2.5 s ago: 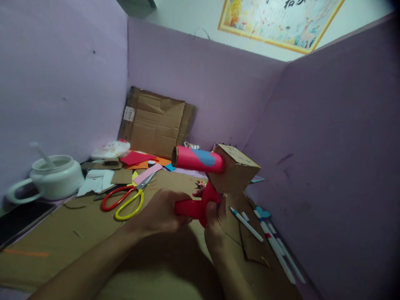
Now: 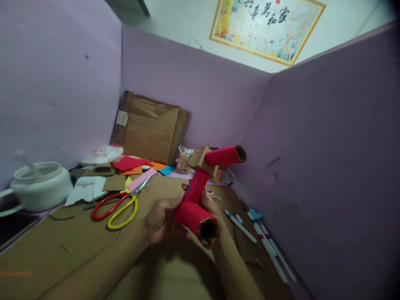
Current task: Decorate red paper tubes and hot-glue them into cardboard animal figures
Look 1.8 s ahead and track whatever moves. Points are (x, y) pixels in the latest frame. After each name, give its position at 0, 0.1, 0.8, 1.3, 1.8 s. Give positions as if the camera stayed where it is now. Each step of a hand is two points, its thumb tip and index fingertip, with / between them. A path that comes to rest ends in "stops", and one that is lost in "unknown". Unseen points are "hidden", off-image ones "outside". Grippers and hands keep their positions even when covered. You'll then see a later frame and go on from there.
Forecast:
red tube animal with cardboard head: (199, 185) (198, 186) (192, 179) (186, 188) (186, 191)
left hand: (184, 195)/(196, 204) (185, 195)/(196, 203) (174, 180)/(175, 173) (164, 185)/(158, 160) (164, 207)/(164, 186)
right hand: (203, 187)/(190, 185) (199, 190)/(189, 188) (213, 199)/(216, 180) (201, 208)/(205, 194) (202, 211)/(205, 197)

